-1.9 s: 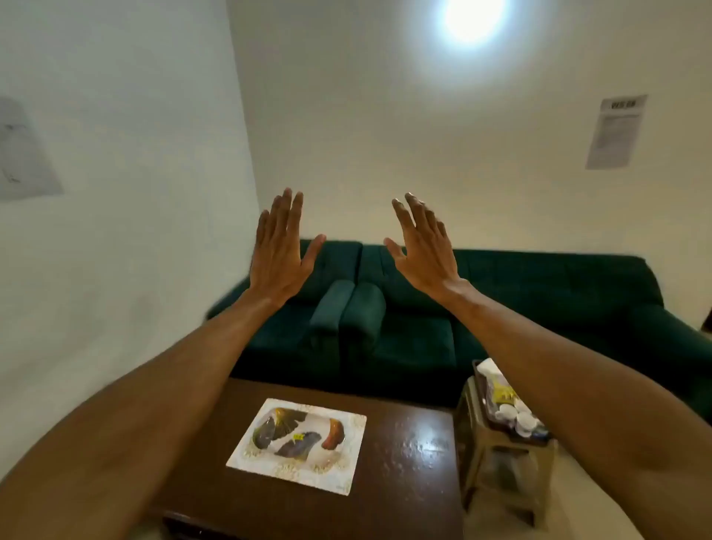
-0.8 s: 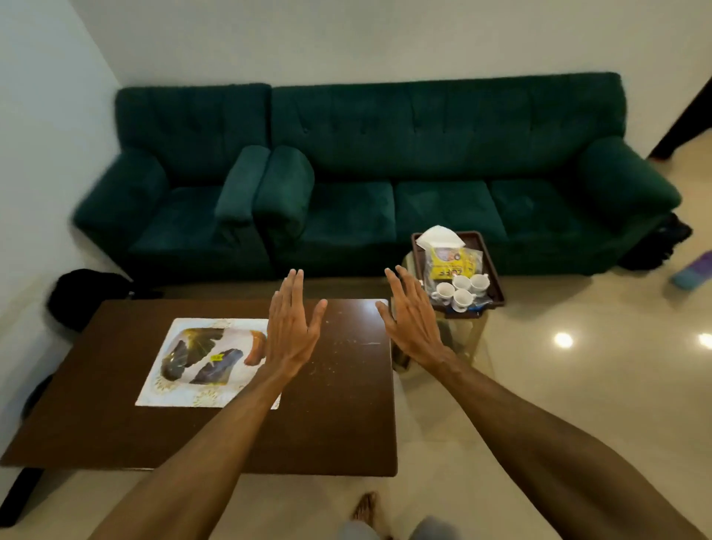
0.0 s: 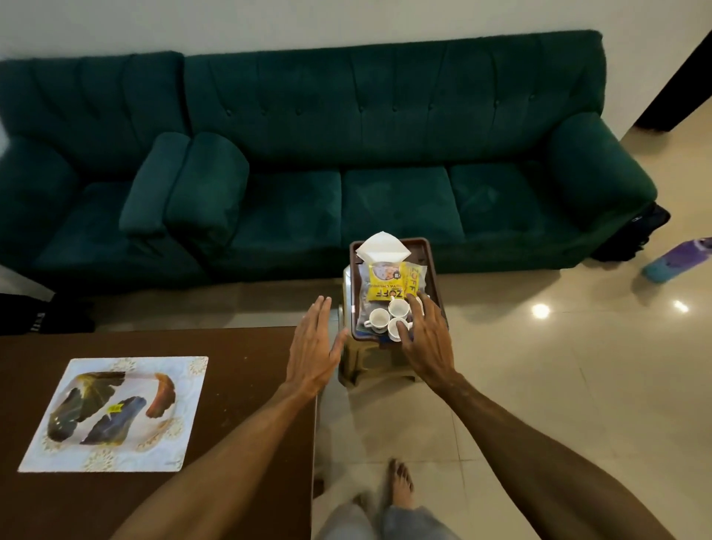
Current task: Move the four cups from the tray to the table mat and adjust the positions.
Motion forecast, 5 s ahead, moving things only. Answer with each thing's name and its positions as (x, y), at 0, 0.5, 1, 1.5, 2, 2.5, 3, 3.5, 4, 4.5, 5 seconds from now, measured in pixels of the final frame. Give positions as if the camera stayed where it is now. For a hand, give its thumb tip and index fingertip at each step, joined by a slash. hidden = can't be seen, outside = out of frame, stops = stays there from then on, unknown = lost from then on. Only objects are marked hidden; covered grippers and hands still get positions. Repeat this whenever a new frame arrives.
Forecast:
small white cup: (378, 320) (378, 320) (378, 320) (381, 318) (338, 327) (182, 415) (122, 434) (150, 385) (114, 384) (108, 389) (107, 388)
small white cup: (397, 330) (397, 330) (397, 330) (398, 330) (371, 327) (234, 402) (165, 409) (178, 383) (143, 382) (134, 389) (134, 389)
left hand: (347, 328)/(325, 298) (372, 317)/(360, 291) (380, 327)/(372, 299) (385, 327)/(379, 308) (348, 336)/(334, 315) (196, 421)/(177, 401) (138, 441)/(119, 425) (155, 394)/(144, 373) (119, 389)/(110, 372) (111, 397)/(102, 379) (107, 399)/(95, 374)
right hand: (399, 322)/(410, 299) (412, 319)/(421, 298) (395, 335)/(403, 316) (394, 336)/(404, 327) (364, 337)/(378, 319) (222, 418)/(241, 393) (150, 425)/(171, 397) (162, 396)/(183, 375) (127, 393)/(149, 373) (119, 401)/(140, 379) (118, 390)/(149, 370)

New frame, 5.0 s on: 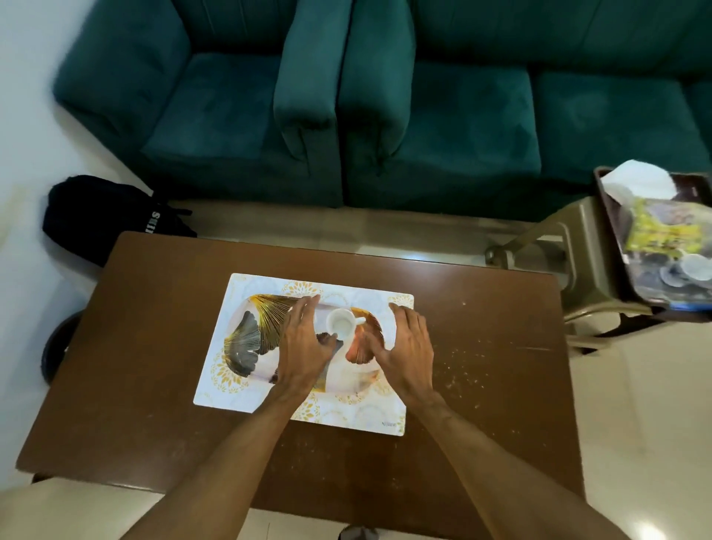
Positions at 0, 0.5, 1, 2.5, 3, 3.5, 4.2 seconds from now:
small white cup: (694, 268) (694, 268) (694, 268) outside (607, 389) (366, 477) (263, 362)
small white cup: outside outside outside outside (663, 370) (440, 444) (317, 361)
left hand: (337, 337)/(315, 300) (614, 391)/(583, 338) outside outside (638, 405)/(604, 368) (401, 486)/(357, 452) (282, 371)/(261, 342)
right hand: (366, 328)/(392, 305) (671, 389)/(700, 342) outside outside (661, 399)/(654, 346) (428, 468)/(427, 410) (304, 377)/(316, 337)

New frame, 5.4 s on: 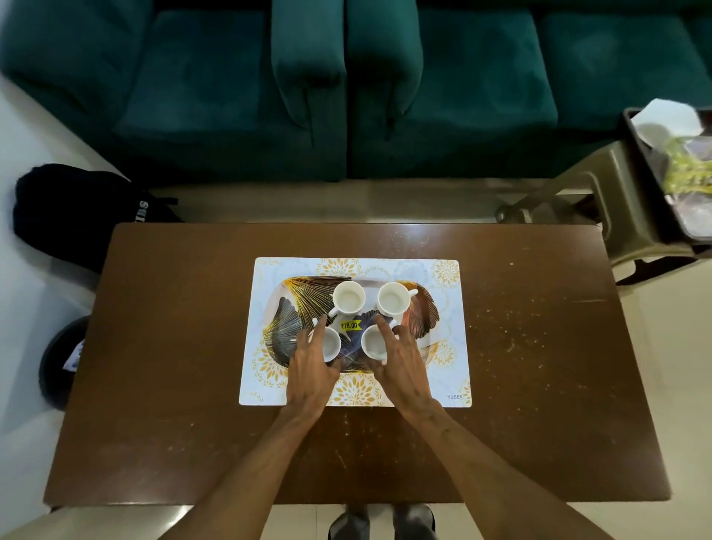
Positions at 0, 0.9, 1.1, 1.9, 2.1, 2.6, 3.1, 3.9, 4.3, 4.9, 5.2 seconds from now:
small white cup: (349, 297) (349, 297) (349, 298) (325, 295) (323, 293) (320, 293) stops
left hand: (349, 359)/(322, 317) (357, 313)/(334, 290) (359, 322)/(342, 288) (316, 306)/(321, 270) (311, 309)/(310, 276) (304, 307)/(308, 279) (309, 311)/(304, 282) (359, 306)/(351, 283) (385, 302)/(380, 283) (376, 299)/(375, 282) (374, 298)/(372, 283)
right hand: (362, 357)/(377, 317) (383, 324)/(395, 297) (372, 320)/(380, 287) (329, 312)/(335, 284) (325, 309)/(333, 283) (319, 307)/(328, 283) (319, 307)/(326, 281) (380, 302)/(396, 280) (399, 305)/(406, 296) (395, 302)/(401, 292) (398, 300)/(400, 289)

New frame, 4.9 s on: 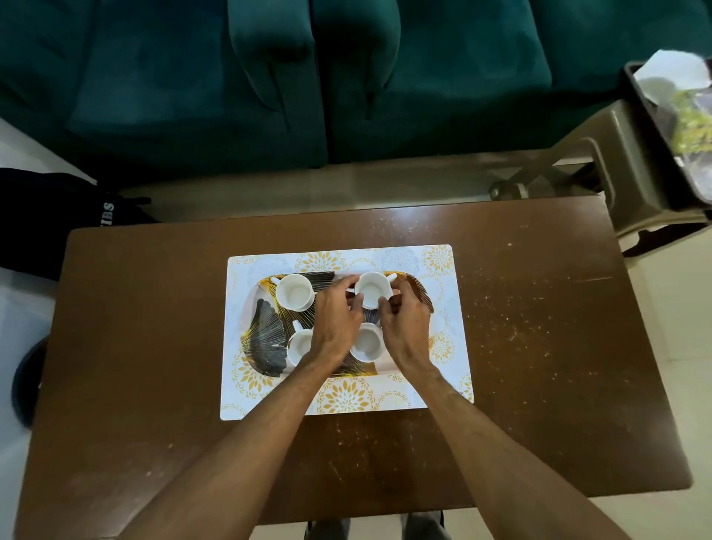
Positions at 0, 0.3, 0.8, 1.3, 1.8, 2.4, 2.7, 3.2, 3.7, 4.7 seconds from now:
small white cup: (295, 293) (295, 293) (295, 293) (295, 293) (295, 293) (295, 293) (295, 293) (295, 293) (293, 294) (312, 292)
left hand: (362, 294)/(359, 275) (360, 294)/(356, 277) (339, 301)/(337, 281) (289, 369)/(280, 349) (293, 368)/(284, 359) (286, 366)/(276, 365) (287, 366)/(278, 365) (297, 366)/(288, 365) (278, 300)/(266, 289) (285, 301)/(280, 290)
right hand: (382, 297)/(389, 285) (386, 294)/(388, 281) (375, 302)/(385, 283) (311, 373)/(315, 336) (320, 370)/(300, 338) (296, 369)/(285, 334) (298, 371)/(286, 335) (321, 365)/(296, 334) (305, 299)/(306, 272) (345, 287)/(335, 267)

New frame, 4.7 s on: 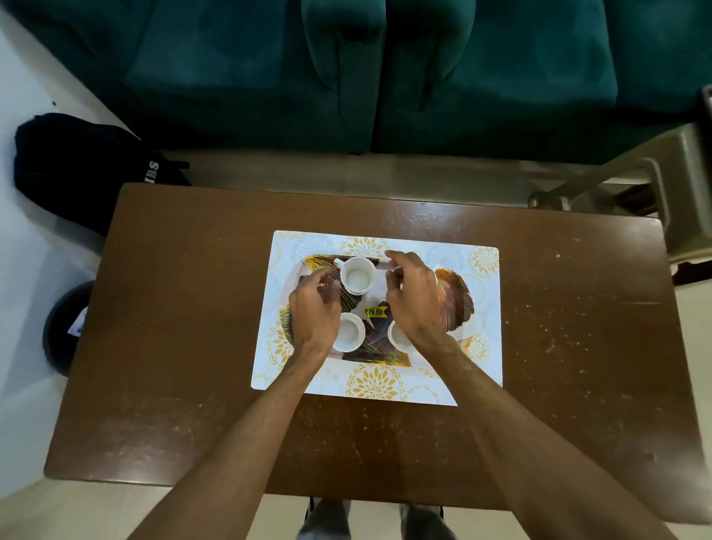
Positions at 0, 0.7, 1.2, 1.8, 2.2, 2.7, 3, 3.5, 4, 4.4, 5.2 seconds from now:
left hand: (334, 281)/(328, 269) (343, 322)/(339, 308) (345, 325)/(339, 310) (342, 329)/(337, 315) (345, 329)/(337, 314) (400, 348)/(393, 337) (404, 345)/(401, 336) (396, 340)/(399, 327) (394, 335)/(399, 318) (389, 333)/(395, 320) (375, 356)/(347, 324)
right hand: (394, 275)/(387, 254) (372, 311)/(366, 306) (374, 312)/(369, 309) (371, 317)/(367, 311) (368, 316)/(365, 308) (417, 326)/(414, 309) (428, 331)/(423, 321) (429, 334)/(430, 332) (430, 335)/(432, 331) (429, 336)/(433, 335) (392, 356)/(418, 328)

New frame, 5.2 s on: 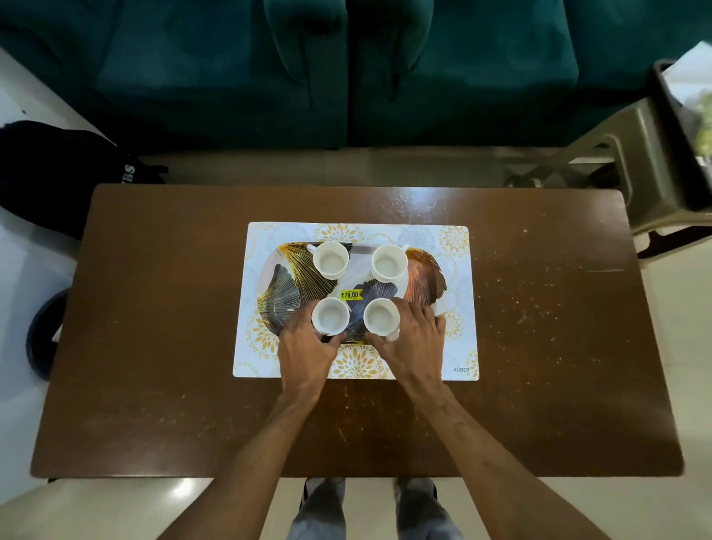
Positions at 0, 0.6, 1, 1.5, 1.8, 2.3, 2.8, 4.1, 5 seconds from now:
left hand: (351, 336)/(321, 306) (354, 326)/(305, 295) (354, 274)/(318, 244) (343, 277)/(324, 240) (340, 275)/(325, 235) (352, 264)/(315, 246) (346, 268)/(323, 247) (353, 268)/(312, 247) (337, 338)/(319, 301)
right hand: (367, 334)/(391, 306) (368, 318)/(408, 293) (367, 273)/(404, 246) (374, 273)/(394, 243) (374, 272)/(396, 254) (368, 271)/(397, 251) (371, 270)/(390, 253) (361, 270)/(402, 250) (371, 338)/(388, 302)

